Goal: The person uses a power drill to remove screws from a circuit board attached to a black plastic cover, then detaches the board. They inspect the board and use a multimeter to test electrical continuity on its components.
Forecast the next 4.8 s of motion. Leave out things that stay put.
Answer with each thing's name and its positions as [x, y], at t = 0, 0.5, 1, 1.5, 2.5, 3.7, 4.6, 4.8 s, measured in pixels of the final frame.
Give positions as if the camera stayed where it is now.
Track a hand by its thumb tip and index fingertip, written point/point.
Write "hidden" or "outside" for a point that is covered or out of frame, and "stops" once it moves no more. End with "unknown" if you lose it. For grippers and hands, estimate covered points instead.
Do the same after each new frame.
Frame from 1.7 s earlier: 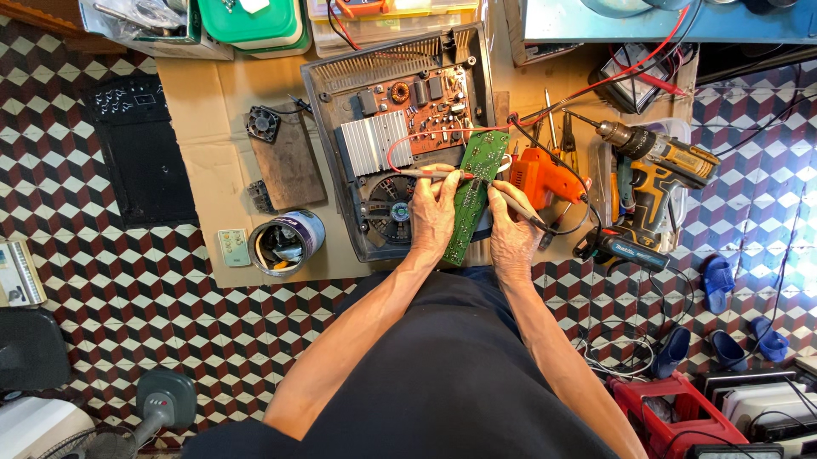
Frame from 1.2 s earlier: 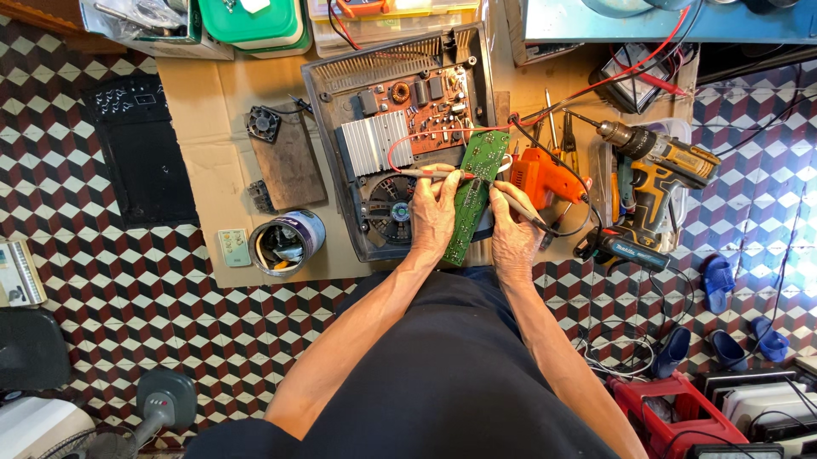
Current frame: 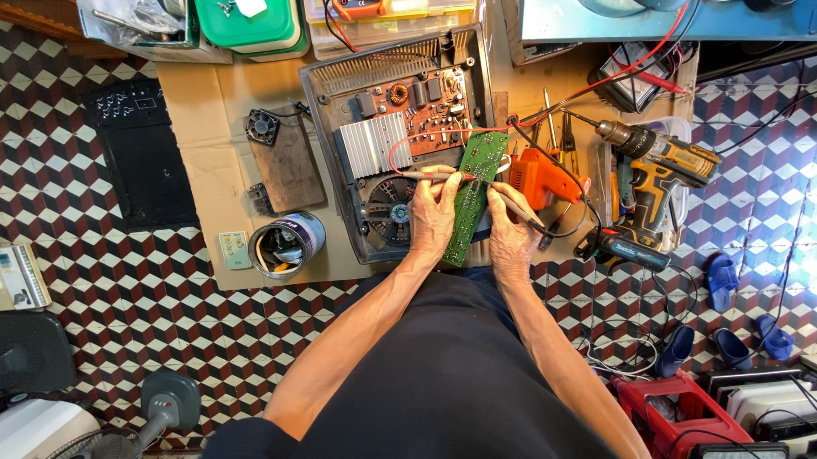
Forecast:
long green and brown circuit board: [472, 199] [472, 199] [472, 199] [484, 172] [370, 195] [434, 228] stops
red multimeter probe: [437, 176] [439, 179] [605, 179] [671, 148] [653, 154] stops
black multimeter probe: [514, 207] [517, 208] [611, 184] [681, 137] [673, 147] stops
left hand: [457, 176]/[454, 175] [459, 180]/[457, 177] [565, 244]/[557, 224] [494, 222]/[470, 169] [378, 241]/[332, 188] [386, 272]/[354, 226] [387, 209]/[387, 204] [392, 240]/[386, 227]
right hand: [491, 194]/[494, 184] [493, 198]/[495, 189] [589, 207]/[581, 195] [692, 168]/[743, 135] [501, 226]/[501, 205] [509, 222]/[516, 202] [520, 260]/[520, 245] [509, 254]/[510, 241]

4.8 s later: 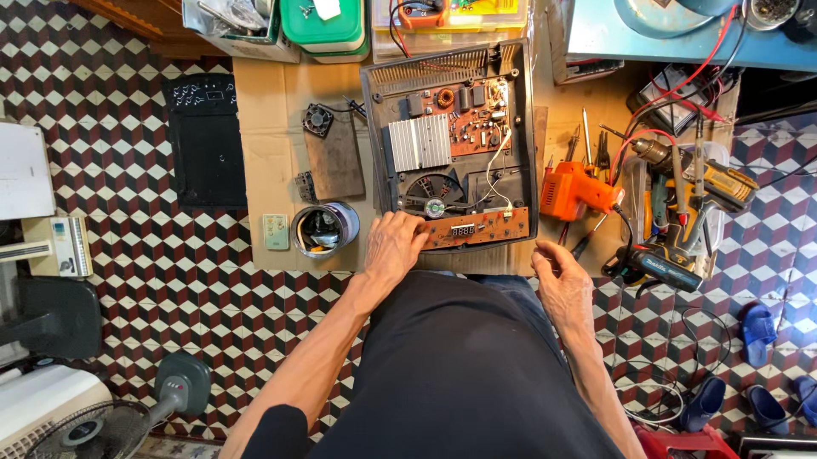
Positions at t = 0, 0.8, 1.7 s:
left hand: [425, 234]/[421, 221] [476, 108]/[475, 83] [488, 61]/[485, 56]
right hand: [537, 255]/[539, 245] [559, 264]/[562, 255] [560, 262]/[565, 253]

